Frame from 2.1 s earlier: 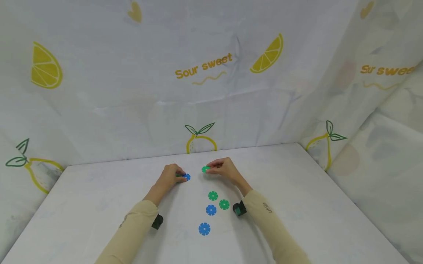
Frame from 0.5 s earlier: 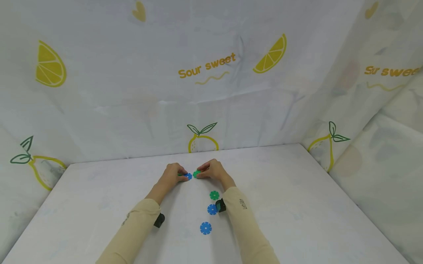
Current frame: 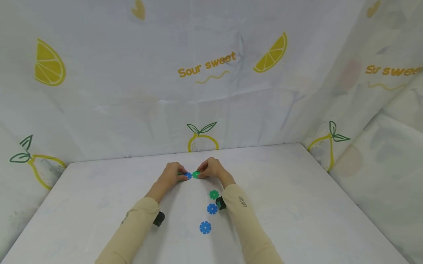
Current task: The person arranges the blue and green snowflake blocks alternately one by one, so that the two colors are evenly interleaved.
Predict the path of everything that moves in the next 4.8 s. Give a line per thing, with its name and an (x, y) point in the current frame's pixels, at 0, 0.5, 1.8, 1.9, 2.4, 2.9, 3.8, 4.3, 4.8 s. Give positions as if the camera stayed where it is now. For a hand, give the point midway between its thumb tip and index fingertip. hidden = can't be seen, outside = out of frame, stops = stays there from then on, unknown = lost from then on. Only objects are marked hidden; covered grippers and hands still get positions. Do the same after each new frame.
blue snowflake block: (205, 227) (205, 227) (205, 227) (205, 227) (205, 227) (205, 227) (210, 242) stops
left hand: (192, 177) (192, 177) (201, 176) stops
right hand: (203, 175) (202, 175) (208, 173) (209, 177) (209, 211) (208, 225) (216, 236) (216, 236) (214, 240)

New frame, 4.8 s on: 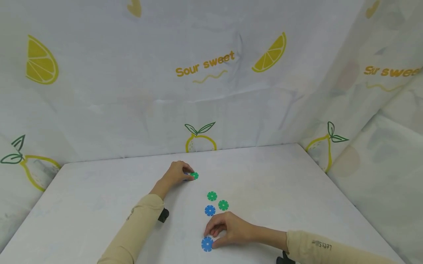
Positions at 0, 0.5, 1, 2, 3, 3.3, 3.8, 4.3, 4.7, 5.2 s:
blue snowflake block: (208, 244) (208, 245) (210, 236) (224, 192) (214, 173) (213, 172) (210, 171) (206, 174) stops
right hand: (212, 242) (212, 244) (216, 236) (230, 193) (221, 173) (219, 172) (216, 171) (212, 173) stops

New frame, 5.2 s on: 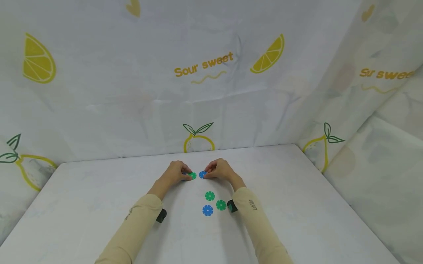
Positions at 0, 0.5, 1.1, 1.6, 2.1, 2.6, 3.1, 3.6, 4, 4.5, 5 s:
left hand: (196, 176) (196, 176) (197, 176) (198, 174) (205, 174) stops
right hand: (210, 175) (207, 175) (207, 175) (209, 171) (220, 172) (231, 187) (228, 197) (221, 192) (216, 192) (214, 196) (214, 196)

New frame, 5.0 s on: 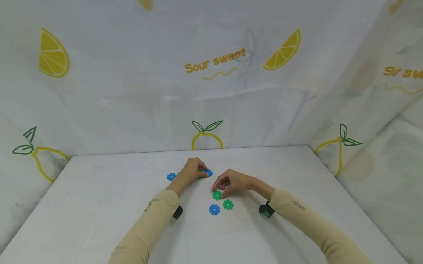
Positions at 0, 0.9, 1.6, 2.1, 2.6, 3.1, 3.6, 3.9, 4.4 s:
green snowflake block: (217, 195) (218, 194) (232, 193) (238, 198) (238, 200) (238, 199) (238, 199) (238, 199) (237, 193)
right hand: (222, 196) (220, 192) (225, 192) (237, 190) (247, 200) (244, 200) (244, 201) (244, 201) (243, 194)

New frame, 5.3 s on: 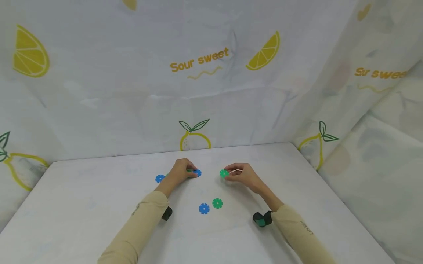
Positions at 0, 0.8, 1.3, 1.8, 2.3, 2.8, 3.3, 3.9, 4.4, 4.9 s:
green snowflake block: (224, 173) (213, 169) (208, 170) stops
left hand: (201, 173) (201, 174) (201, 173) (201, 173) (201, 173) (202, 174) (202, 173) (204, 172) (210, 172) (210, 173)
right hand: (230, 175) (218, 170) (214, 170) (212, 171) (214, 171) (213, 172) (213, 172) (213, 171) (218, 168) (219, 179)

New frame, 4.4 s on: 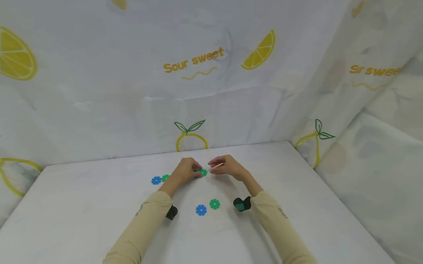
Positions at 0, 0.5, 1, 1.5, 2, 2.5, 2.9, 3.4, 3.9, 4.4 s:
blue snowflake block: (201, 210) (201, 210) (201, 210) (201, 211) (204, 225) (209, 240) stops
right hand: (215, 168) (216, 180) (204, 197) (198, 206) (200, 217) (209, 233) (217, 240) (217, 236) (216, 237) (213, 240)

